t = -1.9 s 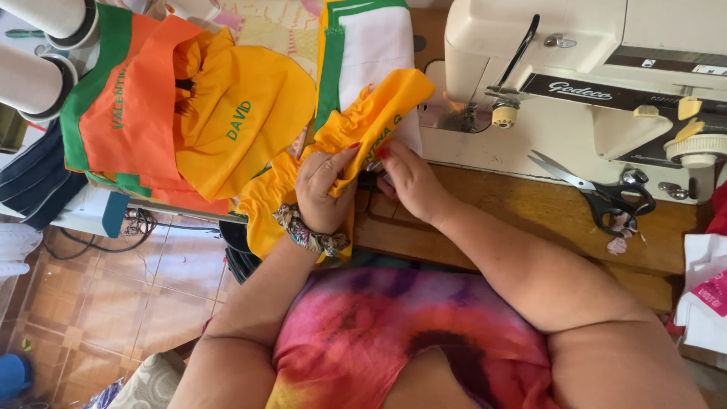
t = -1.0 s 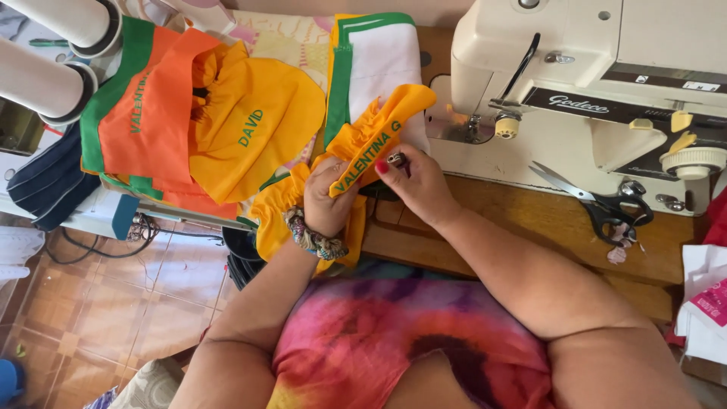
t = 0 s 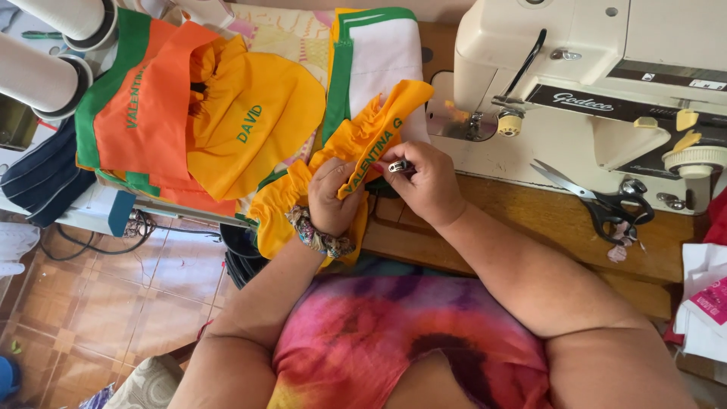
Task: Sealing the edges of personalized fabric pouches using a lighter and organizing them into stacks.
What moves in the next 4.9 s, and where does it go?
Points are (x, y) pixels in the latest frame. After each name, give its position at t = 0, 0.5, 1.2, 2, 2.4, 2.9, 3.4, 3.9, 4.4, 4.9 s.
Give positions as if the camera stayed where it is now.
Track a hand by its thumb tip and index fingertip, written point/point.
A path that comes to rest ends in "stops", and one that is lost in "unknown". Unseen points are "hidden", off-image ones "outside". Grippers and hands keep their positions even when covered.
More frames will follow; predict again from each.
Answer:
lighter: (399, 167) (387, 181) (390, 182) (387, 175) (397, 153) (397, 158) (381, 178) (386, 178) (386, 176) (398, 159)
left hand: (361, 175)/(362, 166) (358, 172)/(359, 157) (363, 167)/(364, 152) (362, 165)/(367, 151) (365, 167)/(368, 158) (361, 168)/(357, 163) (368, 168)/(366, 162) (366, 158)/(368, 158) (370, 160)/(371, 159) (368, 165)/(365, 161)
right hand: (379, 160)/(385, 156) (382, 160)/(381, 185) (386, 156)/(383, 193) (385, 147)/(385, 191) (374, 153)/(384, 163) (384, 146)/(388, 169) (385, 159)/(381, 188) (393, 164)/(381, 175) (392, 158)/(378, 182) (371, 159)/(383, 151)

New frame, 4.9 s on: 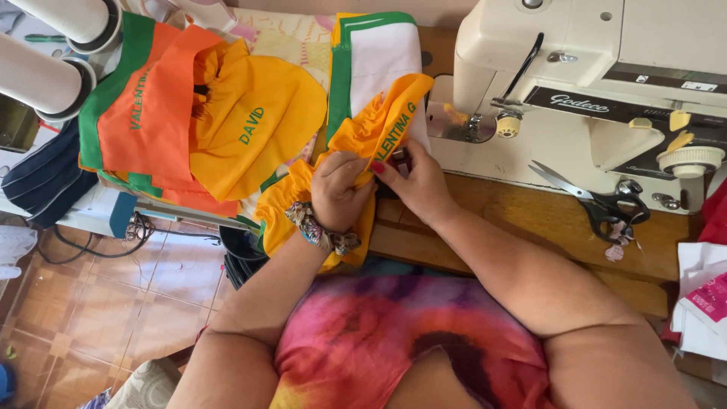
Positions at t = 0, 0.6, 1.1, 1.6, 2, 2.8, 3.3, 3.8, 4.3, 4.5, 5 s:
yellow pouch labeled VALENTINA G: (346, 145) (349, 151) (352, 152) (358, 150) (355, 151) (327, 162) (117, 123) (18, 138) (122, 145) (143, 143) (154, 146)
lighter: (400, 160) (422, 142) (430, 140) (413, 150) (418, 149) (427, 145) (428, 143) (424, 144) (433, 154) (418, 132) (405, 78)
stack of white cloths with green trim: (378, 59) (378, 59) (378, 59) (378, 59) (378, 59) (378, 59) (378, 59) (378, 59) (378, 59) (370, 101) (364, 117)
left hand: (370, 166)/(368, 161) (358, 178)/(360, 162) (351, 179)/(356, 162) (353, 178)/(362, 164) (354, 178)/(361, 165) (350, 173)/(350, 162) (140, 54)/(151, 56) (221, 90)/(214, 100) (297, 157)/(282, 144) (349, 164)/(351, 137) (321, 129)/(321, 107)
right hand: (374, 160)/(385, 152) (407, 130)/(410, 143) (413, 129)/(413, 140) (386, 150)/(399, 157) (394, 143)/(402, 155) (403, 140)/(410, 150) (402, 141)/(407, 149) (399, 147)/(405, 148) (407, 156)/(412, 151) (406, 139)/(418, 112) (366, 85)/(390, 81)

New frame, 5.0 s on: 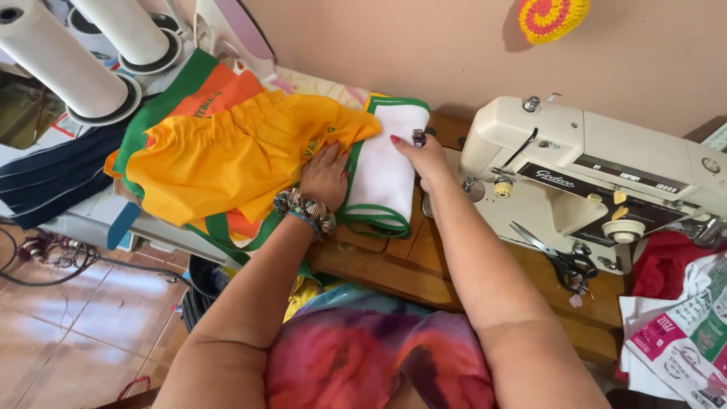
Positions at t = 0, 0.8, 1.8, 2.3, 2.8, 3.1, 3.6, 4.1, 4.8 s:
yellow pouch labeled VALENTINA G: (241, 150) (332, 144) stops
lighter: (419, 139) (617, 252) (709, 251) (726, 258) (516, 254) (519, 245) (519, 223) (599, 263) (599, 291)
stack of white cloths with green trim: (386, 162) (547, 241) (707, 310) (704, 298) (691, 312) stops
left hand: (343, 168)/(347, 151) (337, 170)/(344, 152) (342, 174)/(345, 152) (343, 175)/(344, 153) (344, 173)/(346, 153) (360, 216)/(372, 204) (304, 247)/(315, 248) (419, 254)/(417, 268) (351, 342)/(333, 356)
right hand: (389, 139)/(405, 140) (566, 270)/(559, 225) (696, 252)/(712, 230) (715, 257)/(725, 237) (516, 261)/(516, 244) (518, 250)/(521, 228) (537, 215)/(532, 188) (595, 275)/(604, 252) (544, 254)/(537, 234)

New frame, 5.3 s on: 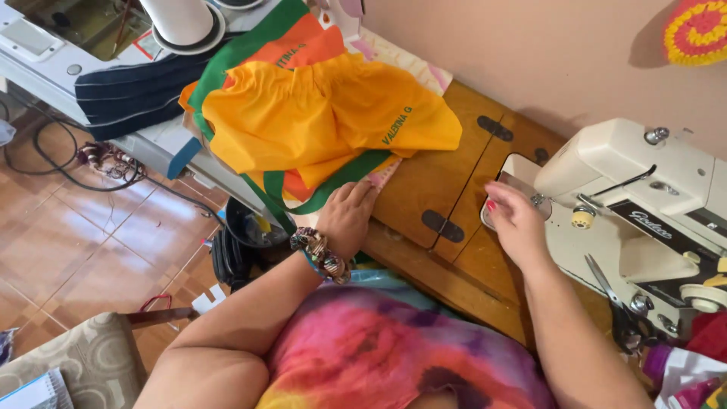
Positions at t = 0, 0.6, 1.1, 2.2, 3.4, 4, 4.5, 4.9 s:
yellow pouch labeled VALENTINA G: (324, 114) (324, 114) (324, 114) (365, 146) (377, 151) (385, 146) (439, 154) (425, 181)
pile of orange and yellow fabric pieces: (290, 51) (290, 51) (290, 51) (322, 104) (354, 111) (356, 108) (363, 137) (377, 150)
cream patterned ironing pad: (403, 62) (381, 55) (397, 57) (255, 99) stops
left hand: (373, 201)/(378, 190) (370, 190)/(369, 201) (403, 200)/(394, 214) (332, 136)/(309, 95) (350, 148)/(331, 106) (343, 116)/(339, 118) (389, 178)/(389, 164) (362, 153)/(349, 100)
right hand: (491, 207)/(488, 185) (427, 78)/(440, 72) (448, 82)/(444, 76) (341, 156)/(370, 110) (362, 187)/(383, 137) (362, 200)/(389, 136) (399, 159)/(410, 137) (396, 166)/(416, 139)

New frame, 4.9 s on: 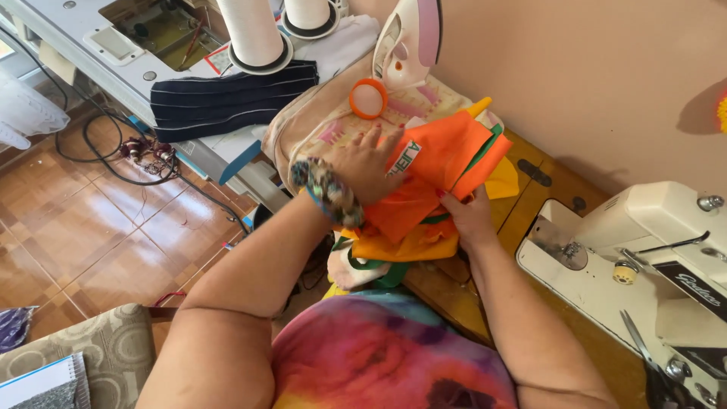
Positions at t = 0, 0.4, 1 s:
yellow pouch labeled VALENTINA G: (460, 216) (547, 254) (525, 263)
pile of orange and yellow fabric pieces: (426, 182) (498, 193) (492, 205)
left hand: (408, 183)/(404, 133) (381, 156)/(376, 147) (444, 227)/(458, 189)
right hand: (438, 199)/(459, 175) (565, 193)/(585, 164) (519, 197)/(541, 169)

